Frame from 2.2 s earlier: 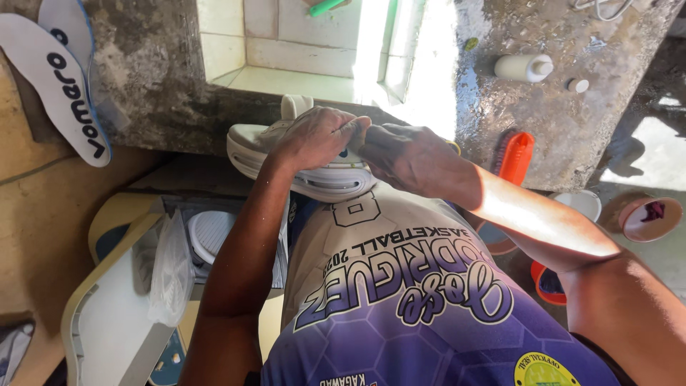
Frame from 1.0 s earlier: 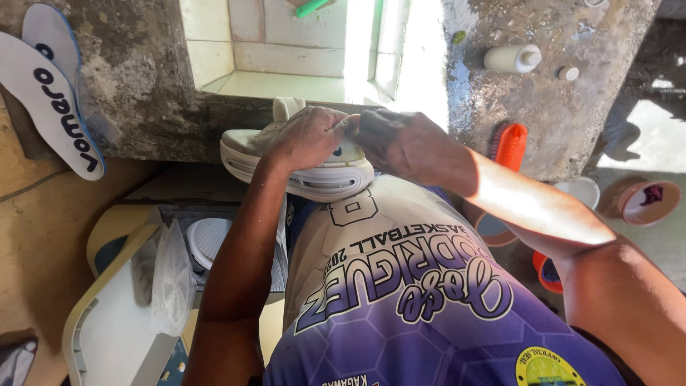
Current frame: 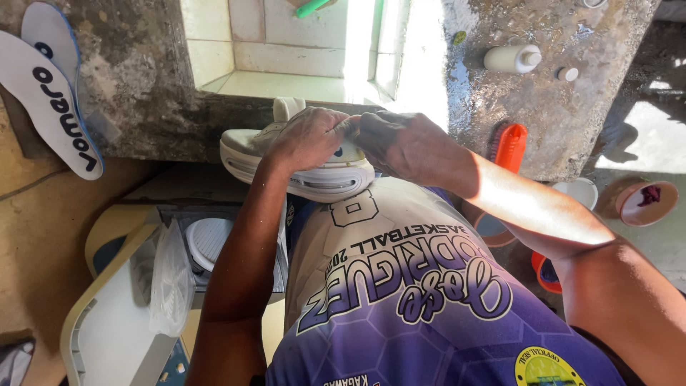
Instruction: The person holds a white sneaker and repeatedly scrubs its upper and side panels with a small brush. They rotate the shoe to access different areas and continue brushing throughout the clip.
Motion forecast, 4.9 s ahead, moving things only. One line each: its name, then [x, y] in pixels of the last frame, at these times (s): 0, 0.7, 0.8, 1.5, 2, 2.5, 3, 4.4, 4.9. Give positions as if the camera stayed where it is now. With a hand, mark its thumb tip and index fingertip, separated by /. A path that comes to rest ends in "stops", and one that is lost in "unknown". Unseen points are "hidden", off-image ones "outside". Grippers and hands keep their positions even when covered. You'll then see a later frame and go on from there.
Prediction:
small dark green scrubber: [350, 129] [352, 138] [353, 130] [355, 133] [355, 137] [353, 137] [353, 139] [350, 130] [392, 98]
left hand: [359, 118]/[354, 130] [361, 120]/[350, 142] [363, 120]/[350, 141] [361, 118]/[349, 145] [362, 119]/[349, 144] [362, 118]/[349, 142] [366, 119]/[353, 142] [359, 120]/[348, 144] [336, 120]/[334, 135]
right hand: [367, 158]/[350, 134] [366, 161]/[346, 137] [365, 159]/[347, 135] [368, 158]/[352, 134] [366, 160]/[350, 136] [363, 157]/[349, 135] [364, 160]/[351, 137] [366, 157]/[353, 139] [396, 101]/[395, 100]

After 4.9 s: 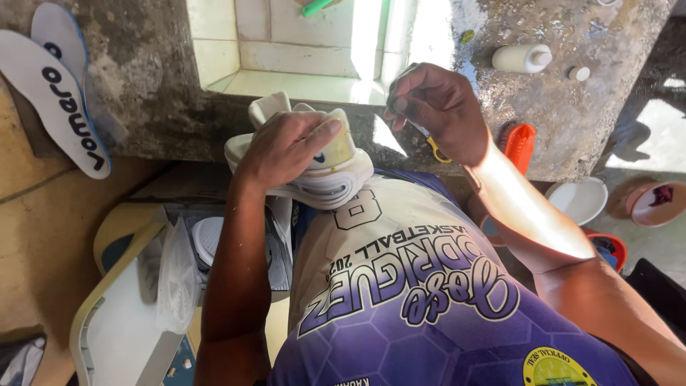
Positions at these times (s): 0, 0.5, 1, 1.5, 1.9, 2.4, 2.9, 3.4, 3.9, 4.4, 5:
white sneaker: [316, 169] [321, 161] [313, 156] [296, 150] [296, 153] [299, 154] [299, 147] [315, 152] [313, 152] [314, 152] [310, 156]
small dark green scrubber: [393, 99] [377, 109] [388, 98] [388, 109] [392, 117] [379, 114] [364, 111] [346, 107] [355, 115] [358, 116] [352, 116]
left hand: [338, 121]/[336, 135] [341, 178]/[323, 145] [286, 114]/[295, 141] [279, 119]/[277, 133] [281, 105]/[277, 128] [297, 96]/[288, 124] [307, 95]/[289, 126] [350, 97]/[318, 125] [355, 99]/[328, 131] [362, 104]/[336, 131] [364, 105]/[336, 132]
right hand: [398, 101]/[397, 100] [383, 110]/[381, 110] [401, 93]/[396, 91] [388, 108]/[384, 104] [395, 123]/[392, 114] unknown

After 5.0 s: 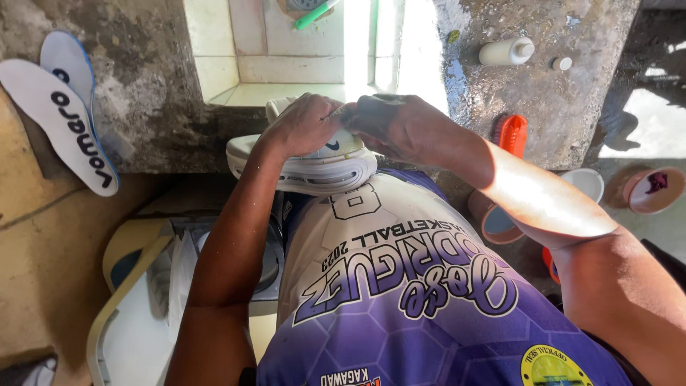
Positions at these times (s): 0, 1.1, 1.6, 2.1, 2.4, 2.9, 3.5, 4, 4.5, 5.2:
left hand: [358, 106]/[332, 134] [356, 107]/[345, 133] [358, 106]/[344, 135] [356, 108]/[336, 138] [353, 105]/[337, 136] [351, 104]/[344, 129] [360, 104]/[341, 132] [361, 106]/[351, 129] [359, 107]/[344, 136] [359, 105]/[354, 122]

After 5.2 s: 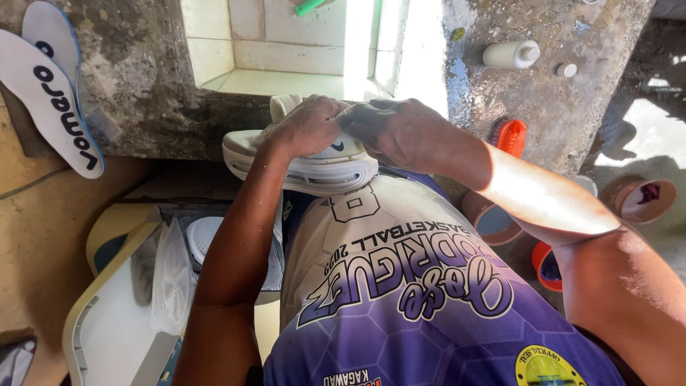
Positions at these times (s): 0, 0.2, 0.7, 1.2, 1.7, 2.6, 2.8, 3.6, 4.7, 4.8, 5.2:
white sneaker: [305, 161] [306, 159] [306, 158] [305, 158] [307, 156] [305, 150] [301, 151] [265, 176] [270, 171] [272, 171] [274, 167]
small dark green scrubber: [344, 121] [345, 122] [347, 123] [344, 126] [348, 127] [366, 117] [360, 117] [360, 113] [362, 107] [363, 107] [312, 139]
left hand: [364, 106]/[357, 122] [364, 107]/[351, 129] [364, 107]/[354, 132] [363, 107]/[359, 122] [359, 107]/[346, 136] [313, 171]/[301, 133] [312, 172]/[302, 139] [265, 136]/[262, 148] [292, 104]/[270, 146] [296, 104]/[274, 149] [298, 98]/[278, 147]
right hand: [365, 143]/[352, 128] [365, 146]/[350, 131] [365, 150]/[350, 131] [365, 157]/[353, 132] [369, 153]/[357, 135] [373, 115]/[371, 113] [365, 115]/[364, 113] [370, 113]/[363, 106] [373, 112]/[367, 103] [372, 114]/[369, 103] [322, 143]/[313, 132]

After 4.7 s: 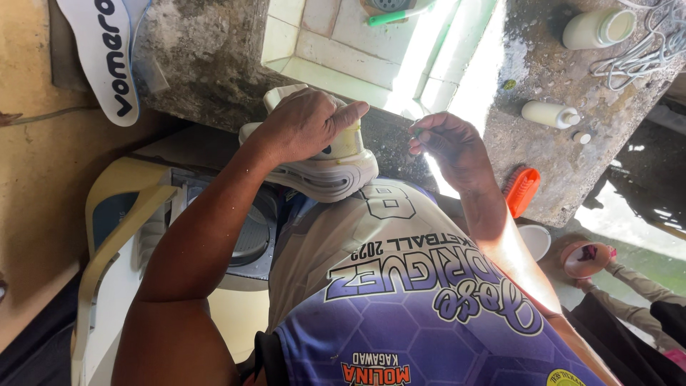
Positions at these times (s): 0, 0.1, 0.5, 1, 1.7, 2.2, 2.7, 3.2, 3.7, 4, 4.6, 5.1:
small dark green scrubber: [415, 130] [416, 130] [370, 145] [362, 134] [366, 134] [366, 135] [370, 131] stops
left hand: [365, 108]/[321, 139] [367, 109]/[324, 143] [368, 104]/[327, 142] [378, 103]/[346, 138] [382, 106]/[359, 138] [383, 106]/[354, 141] [385, 107]/[356, 143] [385, 103]/[366, 133] [382, 105]/[349, 140] [384, 104]/[352, 139] [383, 104]/[359, 136] [381, 105]/[350, 139]
right hand: [424, 137]/[421, 127] [423, 138]/[423, 128] [378, 151]/[375, 139] [369, 151]/[361, 140] [376, 154]/[366, 139] [378, 158]/[371, 144] [381, 156]/[370, 140] [379, 157]/[370, 140] [378, 157]/[369, 135] [376, 158]/[366, 140] stops

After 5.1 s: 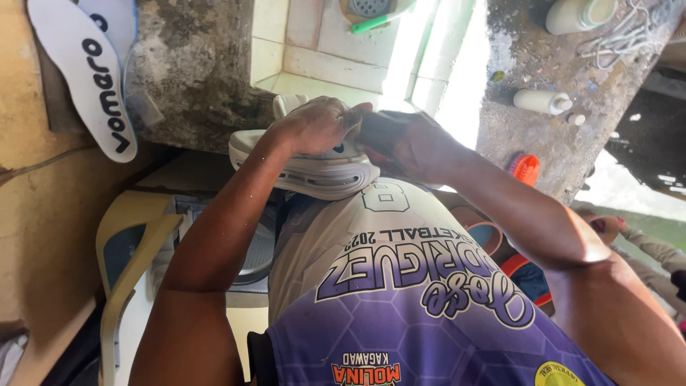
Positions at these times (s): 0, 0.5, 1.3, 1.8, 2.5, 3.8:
white sneaker: [310, 161] [310, 161] [309, 163] [309, 160] [313, 162] [280, 123]
left hand: [366, 105]/[341, 141] [367, 104]/[349, 137] [371, 108]/[350, 126] [370, 106]/[344, 140] [366, 107]/[328, 145] [253, 98]/[254, 129]
right hand: [370, 159]/[360, 141] [370, 159]/[355, 138] [370, 154]/[354, 133] [373, 151]/[366, 137] [381, 156]/[373, 146] [396, 145]/[393, 132]

